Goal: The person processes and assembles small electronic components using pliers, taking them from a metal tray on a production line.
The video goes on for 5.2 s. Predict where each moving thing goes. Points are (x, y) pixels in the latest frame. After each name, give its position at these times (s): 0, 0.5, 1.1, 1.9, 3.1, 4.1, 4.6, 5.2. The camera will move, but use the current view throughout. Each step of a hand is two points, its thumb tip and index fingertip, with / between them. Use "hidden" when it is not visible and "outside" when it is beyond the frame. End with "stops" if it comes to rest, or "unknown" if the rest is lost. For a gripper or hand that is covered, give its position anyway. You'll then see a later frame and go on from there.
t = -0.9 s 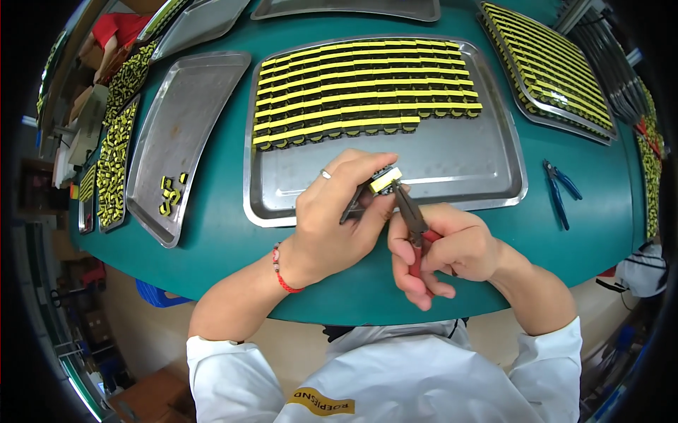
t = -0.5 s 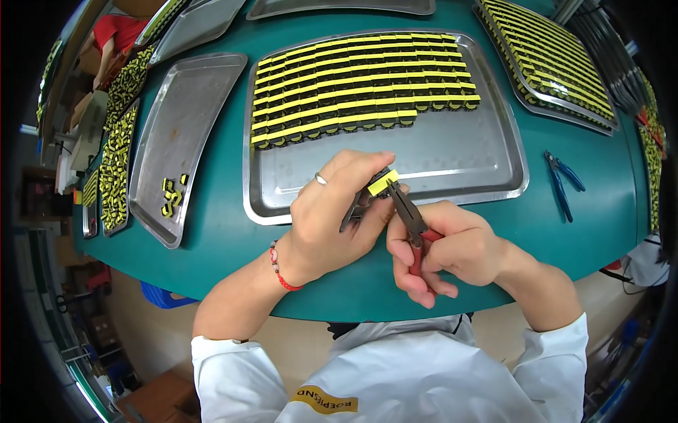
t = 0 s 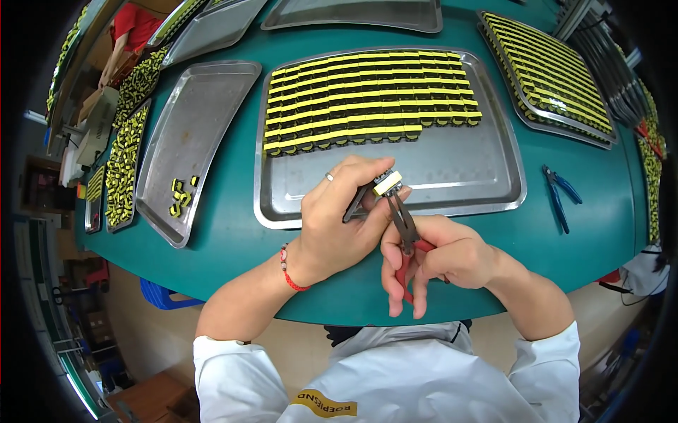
red-handled needle-nose pliers: (408, 236) (411, 237) (405, 234) (419, 230) (444, 228) (439, 228) (427, 227) (433, 230)
small yellow and black transformer: (388, 183) (392, 190) (384, 184) (385, 183) (392, 214) (391, 213) (386, 209) (385, 218)
flat dark jig plate: (355, 203) (359, 208) (352, 199) (351, 200) (370, 201) (383, 192) (383, 193) (370, 205)
left hand: (396, 192)/(391, 161) (395, 196)/(396, 166) (389, 195)/(385, 167) (380, 194)/(391, 167) (325, 175)/(412, 151) (356, 173)/(418, 156) (356, 168)/(414, 159) (324, 187)/(392, 142)
right hand: (429, 277)/(394, 266) (428, 276)/(398, 264) (426, 280)/(389, 264) (442, 271)/(416, 260) (395, 230)/(399, 194) (395, 233)/(400, 200) (386, 228)/(394, 197) (388, 234)/(393, 197)

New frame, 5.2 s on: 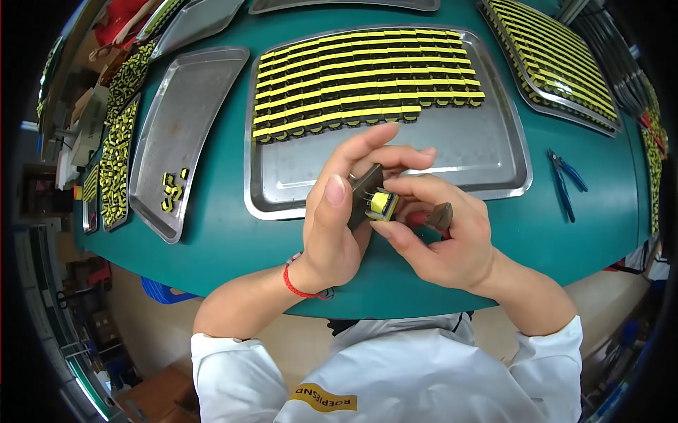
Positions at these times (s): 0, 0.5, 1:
red-handled needle-nose pliers: (434, 219) (435, 226) (428, 195)
small yellow and black transformer: (382, 205) (382, 208) (379, 190)
left hand: (312, 174)/(388, 123) (335, 177)/(405, 132) (343, 141)/(403, 124)

